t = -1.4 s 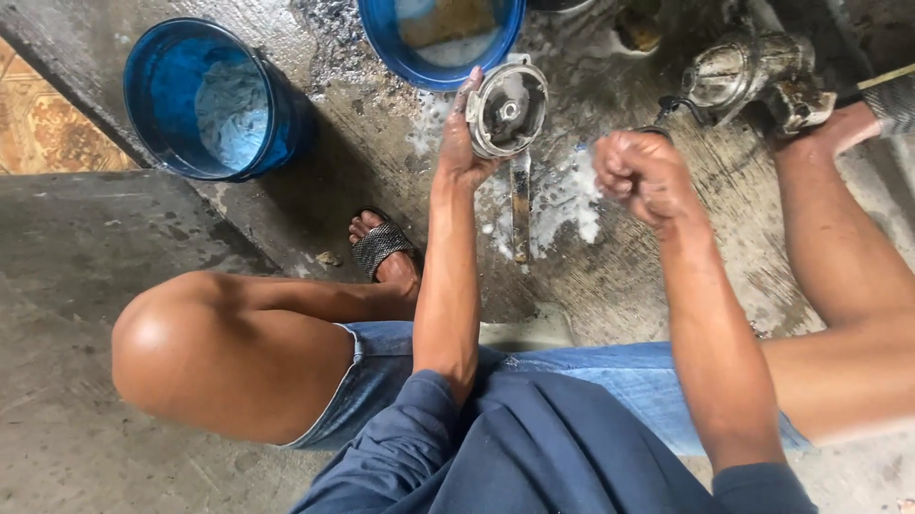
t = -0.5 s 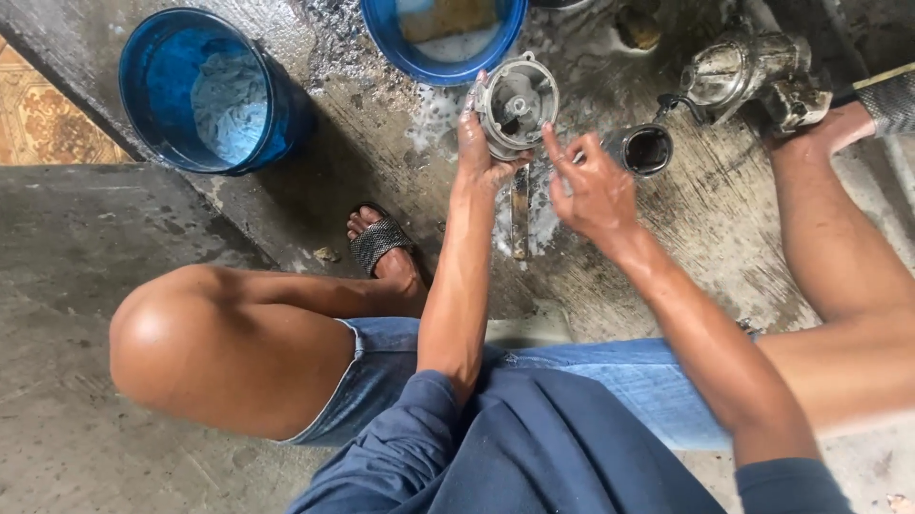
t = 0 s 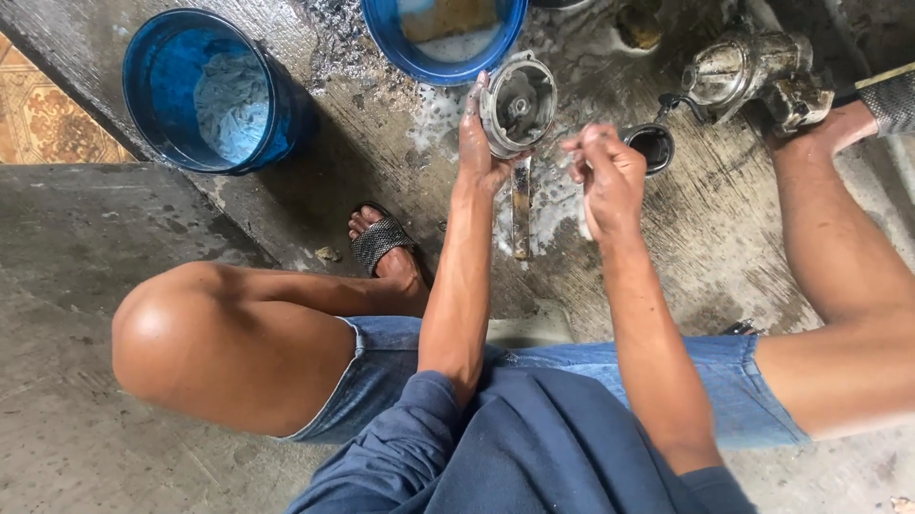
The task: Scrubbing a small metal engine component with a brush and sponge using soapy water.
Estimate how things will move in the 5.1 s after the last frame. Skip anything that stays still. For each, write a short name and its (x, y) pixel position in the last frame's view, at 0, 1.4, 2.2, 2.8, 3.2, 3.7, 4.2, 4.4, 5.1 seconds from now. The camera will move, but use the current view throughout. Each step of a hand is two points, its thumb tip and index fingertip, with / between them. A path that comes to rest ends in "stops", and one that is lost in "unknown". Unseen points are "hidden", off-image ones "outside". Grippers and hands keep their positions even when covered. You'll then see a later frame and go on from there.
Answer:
round silver metal engine cover: (518, 106) (512, 99) (481, 117) (512, 118) (515, 118) (523, 121) (518, 123) (514, 116) (510, 112)
left hand: (476, 86)/(503, 78) (485, 83)/(508, 52) (439, 100)/(480, 79) (460, 88)/(502, 72) (490, 95)/(519, 63) (498, 90)/(524, 70) (497, 94)/(516, 74) (483, 88)/(511, 66) (492, 104)/(505, 58)
right hand: (587, 135)/(580, 151) (588, 157)/(600, 165) (548, 138)/(525, 146) (540, 100)/(532, 76) (562, 130)/(541, 104) (540, 146)/(536, 129) (552, 133)/(537, 142) (578, 128)/(572, 138) (524, 158)/(523, 152)

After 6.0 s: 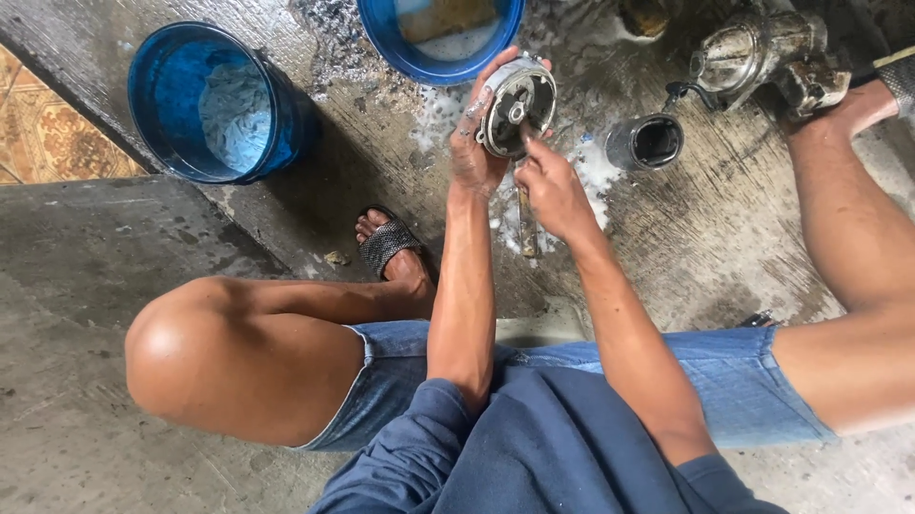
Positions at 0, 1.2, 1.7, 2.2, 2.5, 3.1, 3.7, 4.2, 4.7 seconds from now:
round silver metal engine cover: (518, 109) (517, 108) (520, 102) (540, 98) (531, 98) (526, 100) (528, 102) (519, 86) (527, 97)
left hand: (492, 112)/(511, 50) (487, 109)/(516, 50) (502, 123)/(522, 52) (532, 126)/(554, 57) (517, 114)/(530, 46) (500, 114)/(524, 43) (514, 121)/(531, 49) (498, 93)/(513, 22) (524, 92)/(534, 35)
right hand: (523, 173)/(517, 134) (560, 158)/(533, 131) (539, 167)/(525, 138) (532, 175)/(523, 133) (556, 163)/(537, 148) (529, 177)/(518, 151) (559, 163)/(542, 125) (566, 149)/(558, 136) (577, 138)/(559, 120)

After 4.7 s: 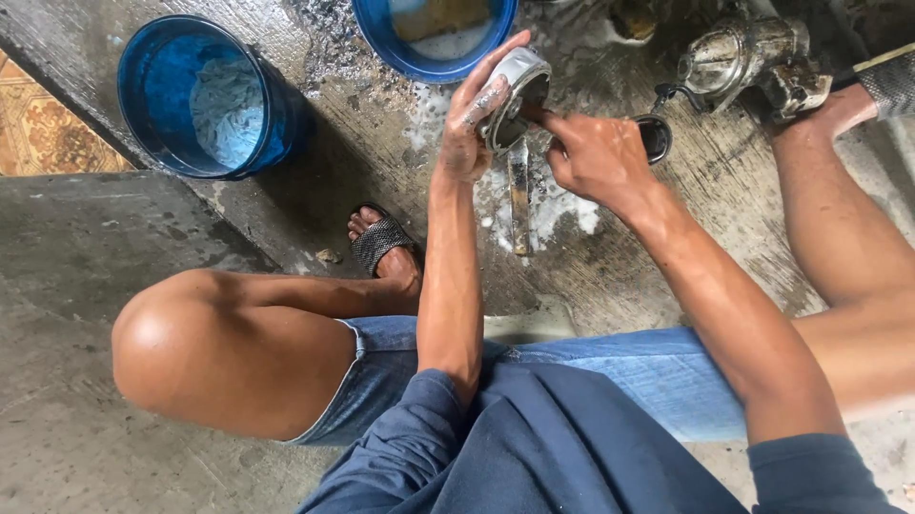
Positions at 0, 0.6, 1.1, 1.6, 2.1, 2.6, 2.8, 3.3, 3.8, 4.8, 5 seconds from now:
round silver metal engine cover: (515, 99) (510, 101) (512, 112) (509, 108) (517, 114) (519, 119) (523, 121) (511, 118) (492, 107) (518, 101) (524, 104)
left hand: (511, 94)/(520, 39) (501, 87)/(515, 39) (505, 91)/(523, 52) (500, 89)/(515, 52) (510, 90)/(526, 56) (515, 89)/(531, 64) (517, 91)/(534, 65) (504, 94)/(517, 60) (449, 75)/(509, 40) (496, 99)/(509, 44) (490, 94)/(513, 47)
right hand: (564, 139)/(546, 122) (562, 130)/(570, 151) (557, 144)/(525, 116) (568, 173)/(558, 163) (540, 152)/(534, 129) (540, 158)/(546, 161) (548, 155)/(553, 162) (552, 162)/(533, 142) (566, 134)/(565, 108) (529, 112)/(562, 69) (578, 112)/(564, 84)

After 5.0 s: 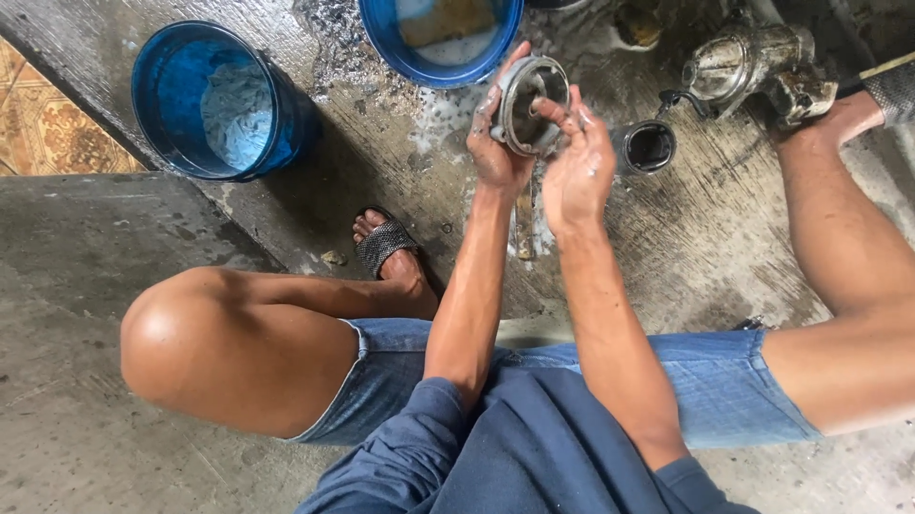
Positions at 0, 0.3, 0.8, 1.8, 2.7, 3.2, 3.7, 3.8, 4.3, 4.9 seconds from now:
round silver metal engine cover: (532, 106) (541, 112) (546, 120) (492, 132) (483, 128) (490, 115) (487, 111) (491, 113) (501, 113) (518, 119)
left hand: (497, 95)/(521, 48) (518, 103)/(537, 55) (519, 89)/(541, 72) (441, 124)/(512, 60) (431, 114)/(495, 65) (445, 101)/(507, 62) (443, 100)/(497, 61) (447, 100)/(496, 63) (457, 93)/(511, 75) (472, 91)/(521, 86)
right hand: (586, 114)/(572, 86) (561, 112)/(585, 87) (604, 123)/(578, 108) (588, 159)/(599, 152) unknown

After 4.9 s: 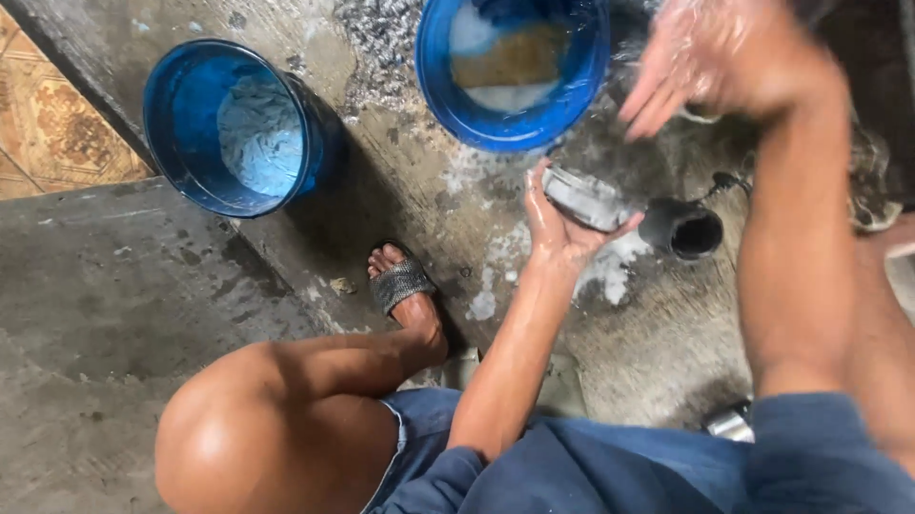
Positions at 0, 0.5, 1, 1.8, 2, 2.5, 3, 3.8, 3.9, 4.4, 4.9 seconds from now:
round silver metal engine cover: (583, 198) (580, 197) (531, 224) (553, 207) (577, 207) (557, 210) (582, 221) (605, 233) (600, 233) (606, 241) (601, 245)
yellow sponge: (509, 59) (509, 59) (515, 64) (623, 114) (675, 177) (600, 239) (667, 231) (625, 193) (615, 188) (638, 191) (650, 194)
left hand: (544, 161)/(590, 158) (540, 151)/(573, 153) (497, 186)/(538, 194) (510, 189)/(564, 166) (542, 192)/(573, 180) (512, 184)/(546, 174) (567, 193)/(584, 172) (593, 207)/(599, 182) (586, 205)/(609, 190) (591, 210)/(620, 200) (570, 223)/(622, 195)
right hand: (664, 70)/(641, 88) (588, 196)/(576, 175) (534, 82)/(539, 54) (684, 104)/(636, 60) (730, 163)/(698, 140) (627, 232)/(627, 204) (673, 220)/(694, 202) (628, 201)/(623, 163) (621, 184)/(613, 157) (632, 176)/(630, 169) (638, 193)/(647, 181)

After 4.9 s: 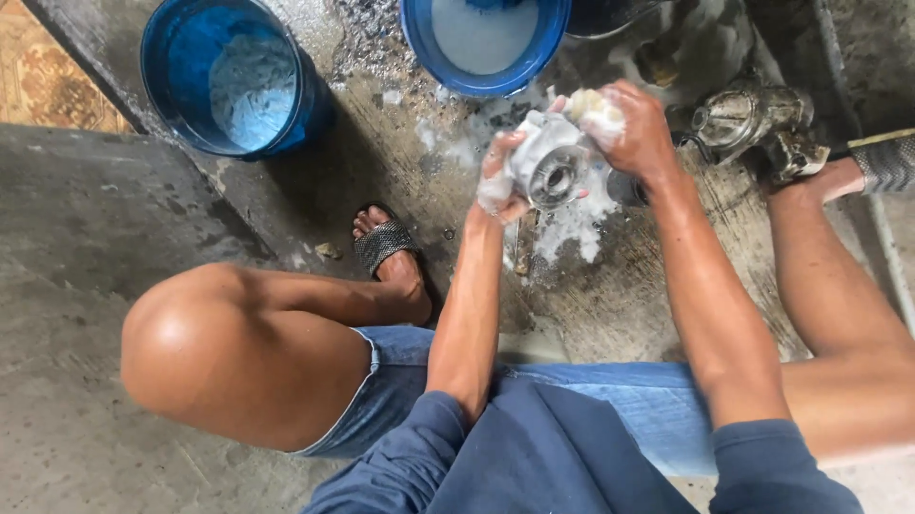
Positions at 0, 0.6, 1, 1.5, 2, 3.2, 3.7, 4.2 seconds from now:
round silver metal engine cover: (550, 161) (542, 118) (526, 127) (530, 132) (526, 125) (527, 132) (537, 118) (546, 124)
yellow sponge: (593, 113) (598, 123) (573, 144) (584, 160) (572, 168) (609, 161) (611, 151) (620, 132)
left hand: (519, 139)/(565, 113) (503, 117)/(532, 94) (510, 112)/(514, 98) (502, 108)/(511, 108) (506, 102)/(514, 99) (475, 113)/(522, 109) (487, 102)/(538, 99) (498, 107)/(541, 95)
right hand: (583, 115)/(590, 102) (588, 150)/(587, 139) (571, 143)/(575, 140) (584, 154)/(590, 149) (572, 160)/(577, 153) (603, 155)/(605, 155) (615, 149)/(618, 142) (609, 140)/(627, 120)

